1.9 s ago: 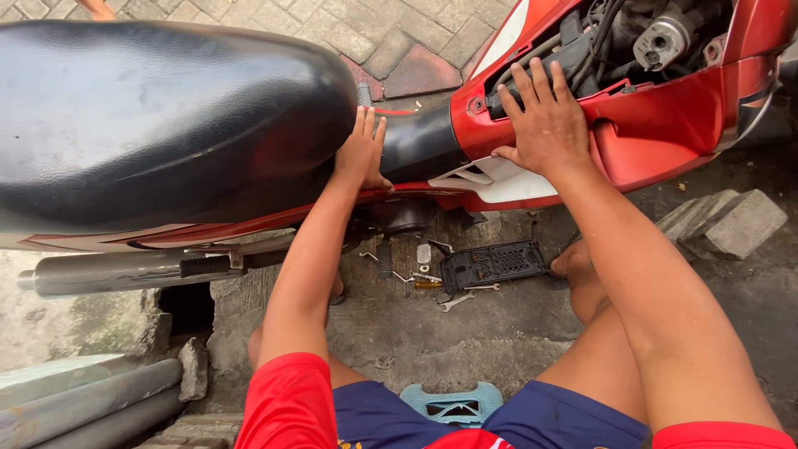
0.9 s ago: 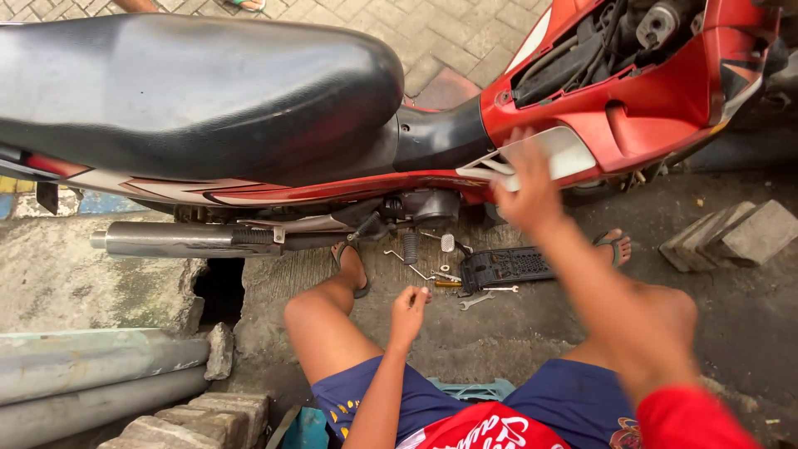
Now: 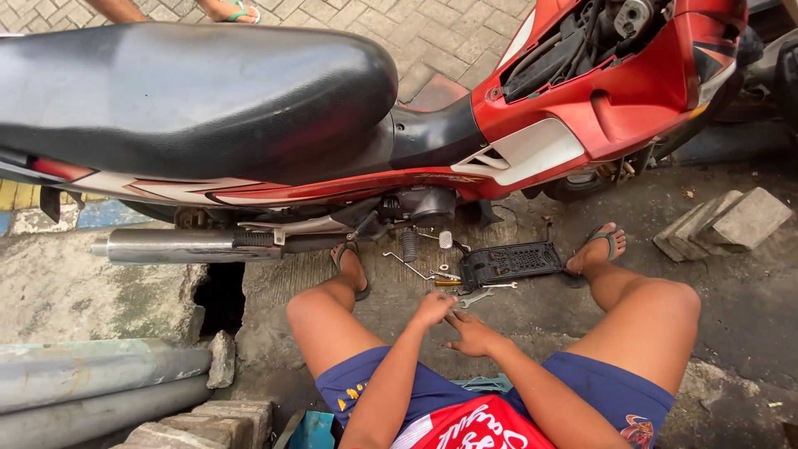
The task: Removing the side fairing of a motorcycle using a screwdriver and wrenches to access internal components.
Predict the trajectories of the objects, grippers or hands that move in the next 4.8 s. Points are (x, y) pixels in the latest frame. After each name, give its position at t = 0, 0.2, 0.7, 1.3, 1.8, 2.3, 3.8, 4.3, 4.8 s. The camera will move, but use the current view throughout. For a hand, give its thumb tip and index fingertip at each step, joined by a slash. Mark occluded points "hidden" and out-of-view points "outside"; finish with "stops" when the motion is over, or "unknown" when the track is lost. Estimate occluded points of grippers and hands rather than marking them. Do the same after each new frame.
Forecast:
left hand: (459, 298)/(452, 300) (460, 314)/(448, 305) (457, 316)/(447, 308) (445, 298)/(444, 276) (437, 271)/(443, 270) (452, 276)/(461, 287) (436, 208)/(435, 202) (471, 150)/(458, 93) (471, 144)/(451, 96)
right hand: (445, 344)/(443, 315) (453, 341)/(456, 314) (458, 331)/(463, 318) (450, 300)/(444, 272) (446, 318)/(444, 278) (444, 327)/(452, 302) (512, 270)/(510, 246) (514, 276)/(514, 260) (509, 282)/(508, 270)

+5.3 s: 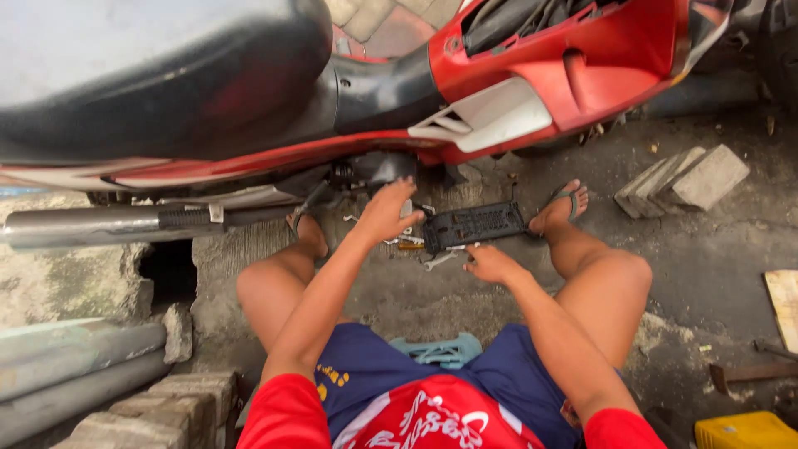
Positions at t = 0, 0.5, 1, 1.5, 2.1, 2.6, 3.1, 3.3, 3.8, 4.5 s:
left hand: (424, 214)/(415, 187) (363, 247)/(371, 249) (388, 266)/(384, 240) (382, 258)/(380, 237) (389, 258)/(388, 240) (388, 254)/(385, 236) stops
right hand: (464, 265)/(467, 253) (466, 281)/(468, 268) (459, 277)/(461, 262) (470, 283)/(473, 273) (470, 285)/(474, 276) (466, 283)/(471, 276) (465, 284)/(469, 277) (465, 285)/(470, 278) (464, 285)/(469, 277) (410, 266)/(421, 260)

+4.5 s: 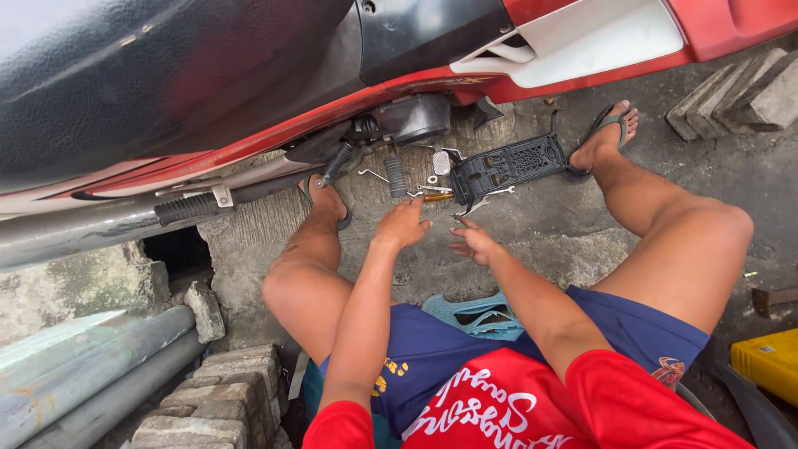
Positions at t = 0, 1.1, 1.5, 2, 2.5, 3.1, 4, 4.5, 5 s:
black perforated rack: (509, 166) (509, 166) (509, 166) (509, 166) (509, 164) (507, 149) stops
left hand: (430, 224)/(420, 202) (425, 225)/(414, 203) (425, 225)/(415, 203) (427, 224)/(417, 199) (426, 223)/(416, 198) (426, 222)/(415, 198) (436, 235)/(424, 218) (428, 250)/(422, 233) (425, 251)/(418, 234)
right hand: (450, 228)/(459, 218) (446, 206)/(446, 208) (438, 203)/(451, 201) (453, 204)/(455, 204) (452, 204)/(462, 204) (444, 172)/(451, 175) (491, 206)/(489, 207) (493, 224)/(492, 219) (492, 224)/(492, 217)

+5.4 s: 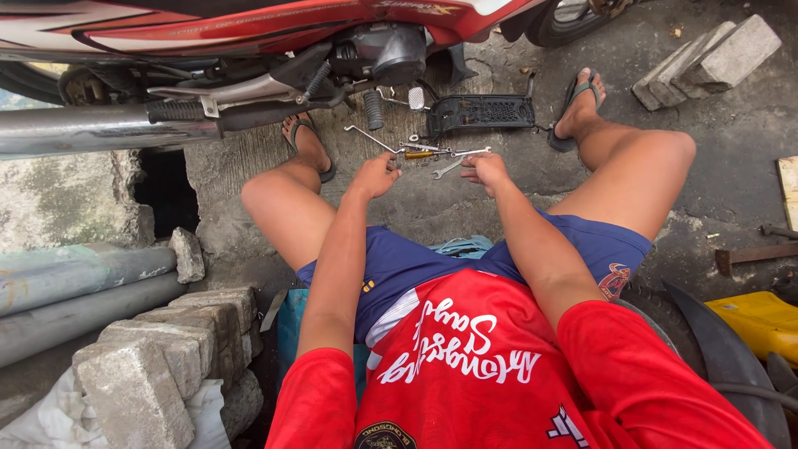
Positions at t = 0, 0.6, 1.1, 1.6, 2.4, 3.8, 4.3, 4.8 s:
yellow-handled screwdriver: (433, 153) (433, 153) (433, 153) (433, 153) (433, 153) (431, 183) (435, 143) (466, 145)
left hand: (400, 172)/(394, 159) (401, 175)/(395, 163) (404, 176)/(397, 167) (414, 159)/(407, 151) (411, 168)/(402, 160) (421, 179)/(412, 167) (433, 169)/(433, 181) (457, 179)/(461, 195)
right hand: (469, 158)/(468, 155) (469, 160)/(467, 158) (466, 167)/(464, 168) (459, 179)/(462, 177) (436, 172)/(436, 161) (440, 191)/(430, 176) (447, 169)/(452, 155) (464, 158)/(466, 162)

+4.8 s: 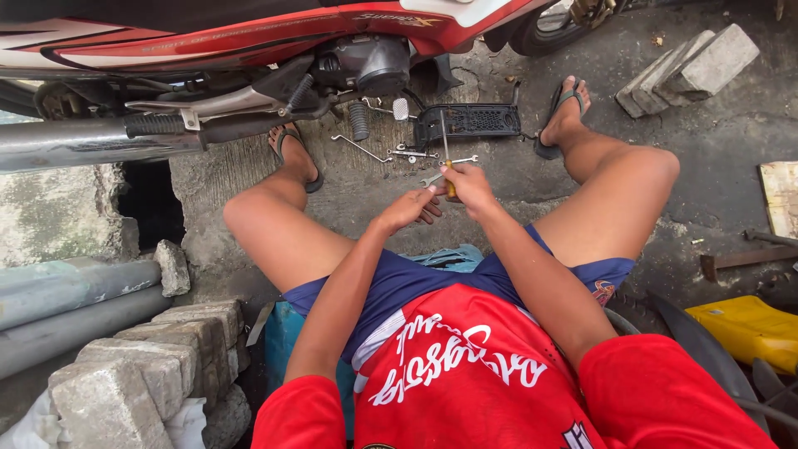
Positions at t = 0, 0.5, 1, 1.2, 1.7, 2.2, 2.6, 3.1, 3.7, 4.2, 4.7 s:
yellow-handled screwdriver: (446, 152) (421, 185) (416, 181) (416, 183) (413, 183) (411, 185) (409, 184) stops
left hand: (435, 186)/(440, 203) (395, 161)/(394, 163) (385, 159)/(390, 154) (386, 161)/(390, 152) (385, 163)/(389, 151) (380, 158)/(389, 153) (378, 157)/(383, 148) (372, 151)/(374, 156) (375, 152)/(382, 151) stops
right hand: (441, 166)/(444, 169) (432, 212)/(439, 194) (439, 203)/(443, 195) (436, 205)/(443, 200) (430, 200)/(440, 203) (428, 206)/(440, 205) (425, 201)/(429, 200) (424, 204)/(431, 202) (426, 202)/(430, 203) (425, 202)/(429, 203) (426, 192)/(428, 204)

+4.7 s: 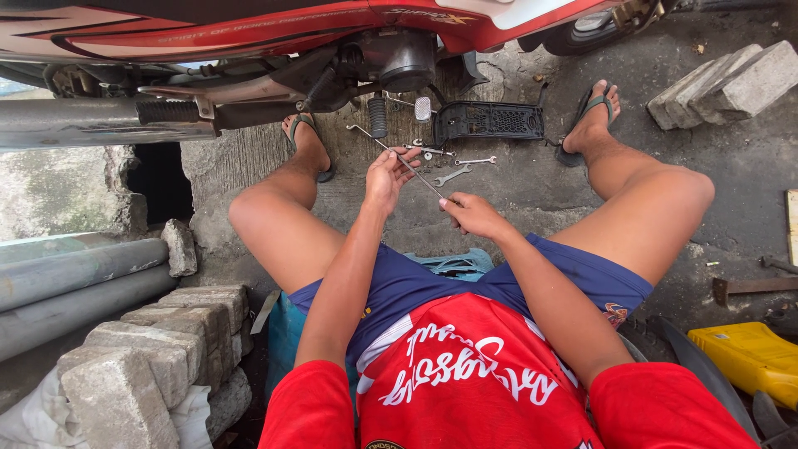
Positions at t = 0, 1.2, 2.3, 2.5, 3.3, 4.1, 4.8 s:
yellow-handled screwdriver: (424, 181) (428, 190) (435, 192) stops
left hand: (392, 153)/(404, 150) (397, 155)/(416, 157) (404, 156)/(422, 152) (404, 156)/(424, 152) (406, 164)/(423, 154) (405, 166)/(415, 153) (407, 166)/(412, 155)
right hand: (443, 201)/(444, 212) (445, 219)/(454, 218) (445, 220)/(458, 219) (445, 221)/(459, 221) (451, 218)/(461, 221) (454, 217)/(462, 218) (451, 205)/(450, 214)

